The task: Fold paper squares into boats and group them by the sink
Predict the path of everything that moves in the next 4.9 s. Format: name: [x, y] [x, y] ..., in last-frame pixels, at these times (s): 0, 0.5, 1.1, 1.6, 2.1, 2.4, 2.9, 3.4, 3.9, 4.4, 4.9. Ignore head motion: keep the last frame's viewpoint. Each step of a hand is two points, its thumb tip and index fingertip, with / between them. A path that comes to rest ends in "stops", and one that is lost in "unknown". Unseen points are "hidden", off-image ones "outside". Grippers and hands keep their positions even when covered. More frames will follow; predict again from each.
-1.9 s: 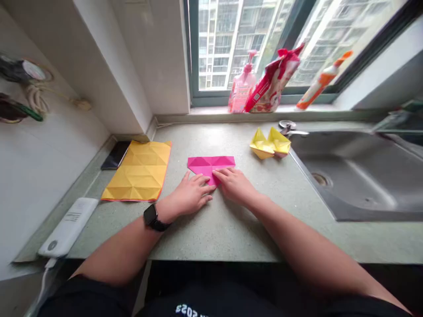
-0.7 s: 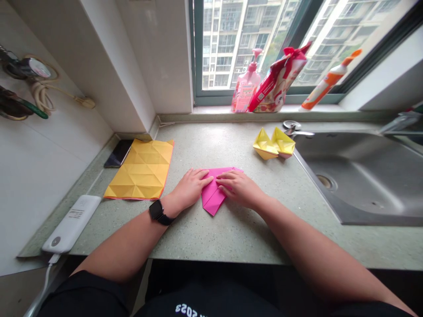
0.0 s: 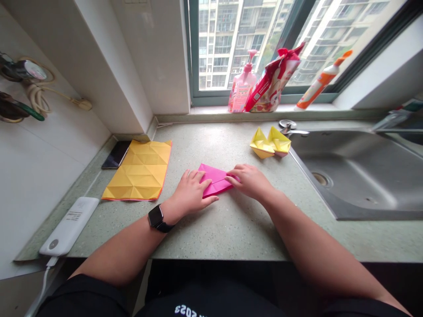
left hand: [217, 199]/[212, 183] [205, 194]/[215, 191] [202, 190]/[207, 191] [198, 184]/[200, 183] [207, 191]/[215, 191] [210, 196]/[215, 190] [212, 198]/[216, 192] [211, 200]/[216, 190] [212, 199]/[217, 188] [195, 197]/[193, 195] [185, 191]/[189, 187]
right hand: [225, 178]/[226, 180] [221, 194]/[216, 193] [222, 191]/[219, 194] [224, 184]/[216, 177] [221, 183]/[219, 186] [221, 190]/[218, 194] [222, 192]/[220, 197] [246, 184]/[246, 192] [221, 189]/[218, 194] stops

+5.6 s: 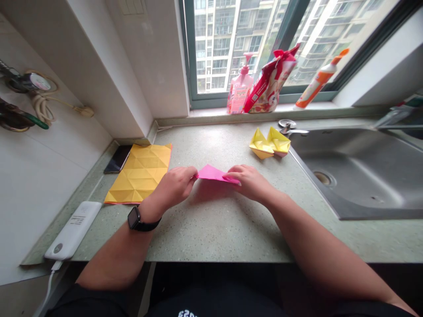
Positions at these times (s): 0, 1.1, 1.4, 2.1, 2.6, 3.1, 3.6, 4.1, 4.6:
pink origami paper: [214, 174] [215, 192] [215, 193] [215, 189] [214, 190] [214, 190] [218, 187] [216, 189] [212, 188]
left hand: [194, 178]/[196, 180] [193, 184]/[201, 183] [194, 185]/[202, 186] [199, 185]/[205, 186] [206, 183]/[207, 185] [203, 185]/[212, 183] [201, 185]/[211, 183] [202, 185]/[212, 182] [199, 184]/[201, 186]
right hand: [230, 184]/[223, 182] [234, 181]/[227, 182] [230, 183]/[223, 185] [230, 181]/[218, 184] [221, 184]/[218, 185] [219, 183]/[217, 186] [238, 179]/[240, 185] [224, 178]/[219, 179] [221, 183]/[220, 186]

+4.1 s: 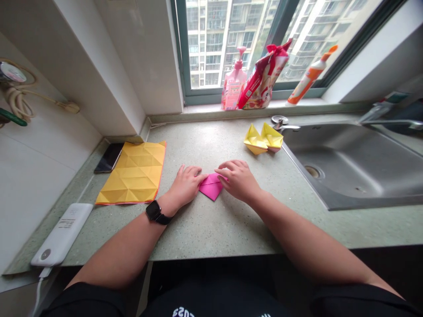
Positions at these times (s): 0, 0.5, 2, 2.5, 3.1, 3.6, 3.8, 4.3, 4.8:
pink origami paper: [211, 186] [208, 185] [211, 167] stops
left hand: [198, 182]/[207, 179] [194, 181]/[196, 183] [205, 189]/[203, 190] [204, 186]/[205, 186] [203, 185]/[204, 180] [203, 189]/[209, 191] [196, 190]/[203, 193] [198, 189]/[208, 189] [210, 196]/[212, 186]
right hand: [219, 175]/[214, 175] [217, 180]/[216, 182] [215, 183]/[208, 182] [214, 186]/[206, 180] [213, 187]/[207, 188] [213, 187]/[208, 189] [213, 186]/[209, 188] [214, 185]/[208, 186] [217, 183]/[208, 185]

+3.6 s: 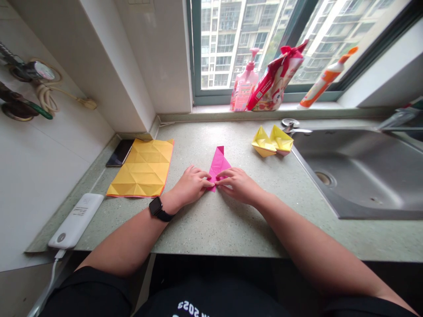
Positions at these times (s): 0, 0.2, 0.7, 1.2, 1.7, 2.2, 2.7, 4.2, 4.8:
pink origami paper: [219, 166] [218, 166] [219, 166] [219, 165] [217, 166] [219, 166] [219, 168] [207, 174] [204, 173]
left hand: [209, 188]/[214, 190] [202, 189]/[208, 192] [204, 188]/[213, 188] [215, 195]/[217, 186] [209, 191]/[206, 195] [211, 190]/[214, 188] [208, 190]/[213, 190] [198, 178]/[202, 174] [209, 182]/[213, 179]
right hand: [218, 187]/[214, 188] [219, 186]/[214, 188] [220, 184]/[213, 185] [222, 183]/[214, 184] [220, 186]/[214, 187] [220, 186]/[214, 188] [228, 174]/[225, 167] [229, 176]/[223, 175] [228, 183]/[219, 178]

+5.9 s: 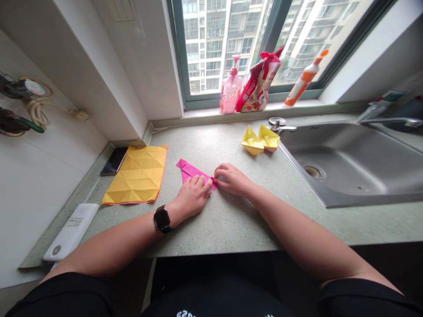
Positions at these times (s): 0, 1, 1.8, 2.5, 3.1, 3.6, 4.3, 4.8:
pink origami paper: [194, 173] [193, 173] [194, 173] [194, 174] [198, 176] [194, 172] [207, 179] [211, 176]
left hand: [209, 193]/[211, 182] [208, 193]/[212, 184] [203, 190]/[203, 190] [211, 198]/[213, 186] [196, 178]/[202, 176] [208, 191]/[211, 188] [217, 208]/[219, 203] [205, 185]/[208, 186]
right hand: [214, 181]/[214, 182] [212, 181]/[209, 177] [210, 183]/[210, 172] [216, 182]/[216, 166] [216, 182]/[216, 168] [217, 181]/[212, 170] [215, 177]/[208, 170] [215, 174]/[212, 164]

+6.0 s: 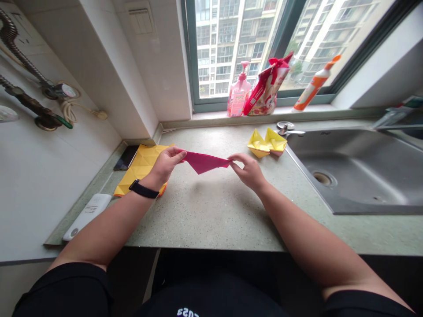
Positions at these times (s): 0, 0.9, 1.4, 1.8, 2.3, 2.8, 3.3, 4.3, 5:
pink origami paper: [204, 162] [202, 171] [202, 172] [203, 172] [204, 172] [205, 172] [205, 172] [205, 172] [209, 177]
left hand: [188, 151]/[183, 155] [209, 188]/[206, 190] [217, 185]/[216, 185] [215, 186]/[218, 186] [213, 188]/[219, 187] [212, 188]/[221, 188] [214, 189]/[217, 190] [213, 188]/[214, 191] [204, 181]/[206, 173]
right hand: [228, 162]/[226, 161] [215, 194]/[212, 189] [221, 185]/[222, 187] [224, 184]/[224, 186] [222, 182]/[223, 183] [223, 182]/[223, 182] [218, 185]/[216, 174] [216, 186]/[216, 171] [225, 180]/[220, 165]

